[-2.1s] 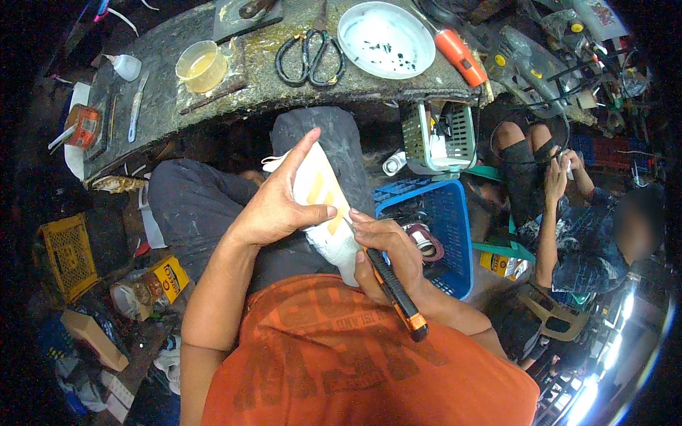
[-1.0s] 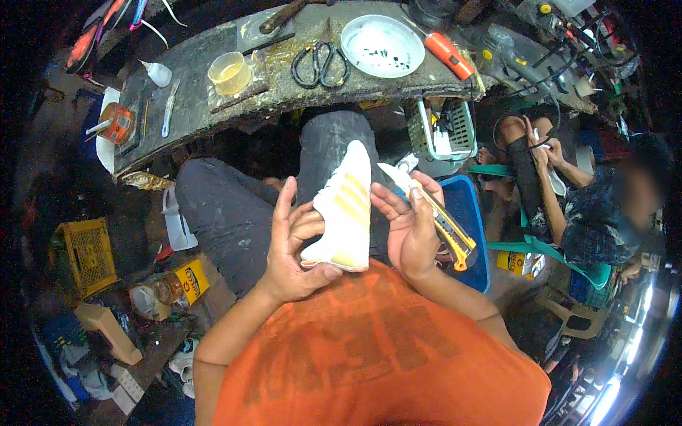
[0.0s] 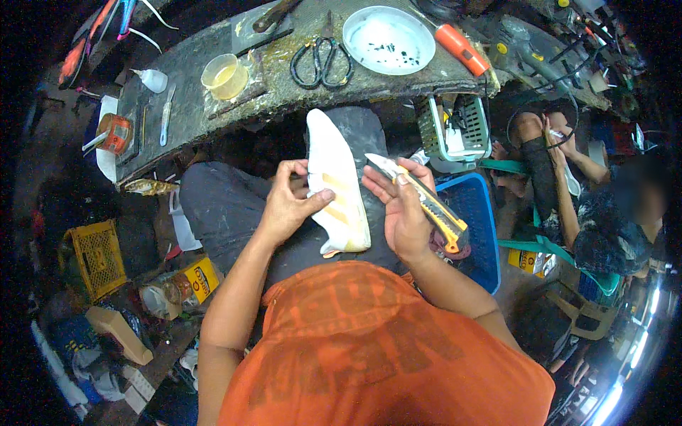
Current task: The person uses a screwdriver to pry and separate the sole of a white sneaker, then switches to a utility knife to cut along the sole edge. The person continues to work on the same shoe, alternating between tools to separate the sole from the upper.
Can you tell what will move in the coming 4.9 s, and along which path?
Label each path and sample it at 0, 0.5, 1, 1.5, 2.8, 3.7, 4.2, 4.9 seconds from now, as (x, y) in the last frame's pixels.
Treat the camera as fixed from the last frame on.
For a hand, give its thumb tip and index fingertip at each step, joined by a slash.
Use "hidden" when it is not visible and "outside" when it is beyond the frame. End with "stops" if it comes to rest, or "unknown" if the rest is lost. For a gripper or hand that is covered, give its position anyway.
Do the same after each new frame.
white sneaker with yellow stripes: (337, 186) (326, 198) (333, 192) (334, 190) (341, 188) stops
orange and black utility knife: (424, 204) (402, 236) (396, 238) (395, 238) (396, 252) (406, 252) (403, 252) (401, 256)
left hand: (326, 194)/(305, 162) (325, 196)/(320, 180) (333, 188)/(327, 176) (332, 184)/(330, 175) (339, 180)/(332, 175) (347, 187)/(329, 171) (349, 185)/(330, 171) (349, 183)/(322, 168)
right hand: (401, 177)/(400, 160) (367, 213)/(368, 194) (365, 216)/(366, 199) (364, 215)/(363, 200) (370, 220)/(367, 202) (373, 225)/(376, 206) stops

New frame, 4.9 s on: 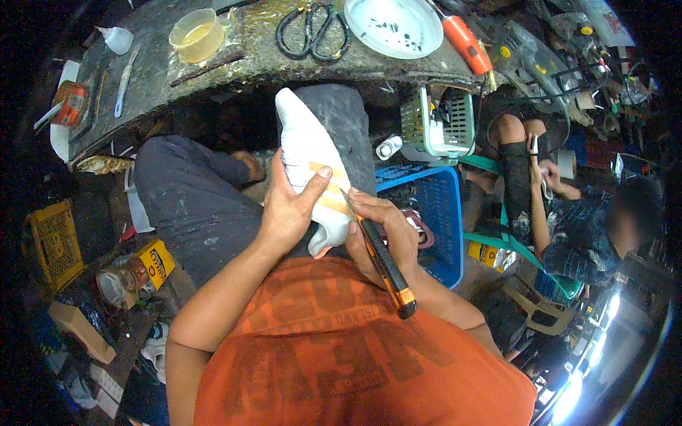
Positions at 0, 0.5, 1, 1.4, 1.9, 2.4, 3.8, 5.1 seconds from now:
orange and black utility knife: (383, 258) (384, 259) (385, 262) (386, 263) (396, 258) (392, 258) (385, 262) (481, 228)
left hand: (325, 170)/(294, 149) (327, 170)/(295, 149) (327, 169)/(292, 149) (328, 168)/(294, 147) (324, 165)/(294, 145) (316, 155)/(293, 138) (320, 154)/(291, 138) (300, 155)/(299, 145)
right hand: (352, 222)/(356, 205) (354, 223)/(358, 206) (354, 226)/(359, 209) (357, 227)/(360, 212) (364, 224)/(367, 204) (358, 228)/(362, 209) (355, 228)/(357, 212) (447, 187)/(464, 166)

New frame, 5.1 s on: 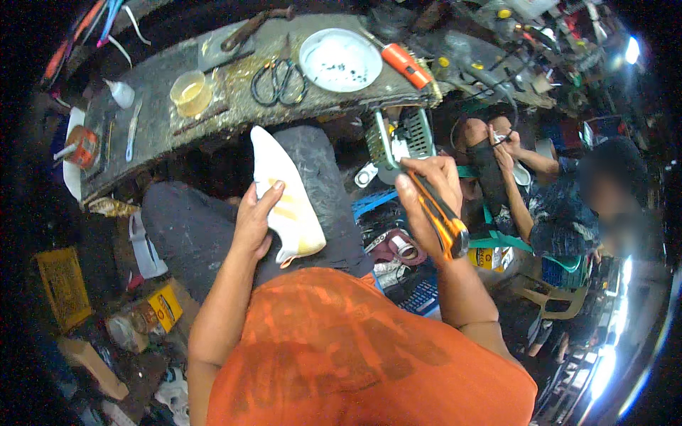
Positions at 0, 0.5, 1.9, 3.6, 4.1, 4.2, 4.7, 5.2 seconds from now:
white sneaker with yellow stripes: (287, 197) (274, 191) (274, 205) (271, 214) (287, 202) (286, 204) (268, 209) (274, 206)
orange and black utility knife: (435, 208) (481, 163) (361, 35) (361, 35) (361, 35) hidden hidden hidden
orange-handled screwdriver tool: (402, 63) (402, 63) (420, 64) (356, 232) (349, 230) (342, 232) (341, 236) (329, 238)
left hand: (282, 184)/(281, 178) (258, 182)/(272, 175) (273, 193)/(272, 177) (270, 232)/(262, 225) (284, 248)/(285, 243) (281, 236)/(286, 240) (266, 221)/(277, 239) (274, 221)/(284, 237)
right hand: (400, 183)/(410, 163) (483, 150)/(477, 142) (409, 75)/(422, 68) (361, 260)/(350, 189) (342, 257)/(342, 201) (339, 261)/(336, 205) (336, 259)/(337, 229) (326, 246)/(333, 235)

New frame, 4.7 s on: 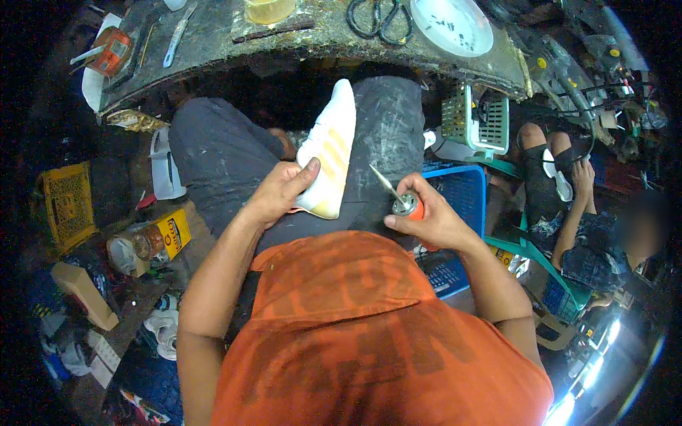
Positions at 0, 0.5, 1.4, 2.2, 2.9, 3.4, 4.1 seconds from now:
orange-handled screwdriver tool: (407, 206) (391, 203) (389, 207) stops
right hand: (390, 227)/(399, 194) (382, 210)/(390, 198) stops

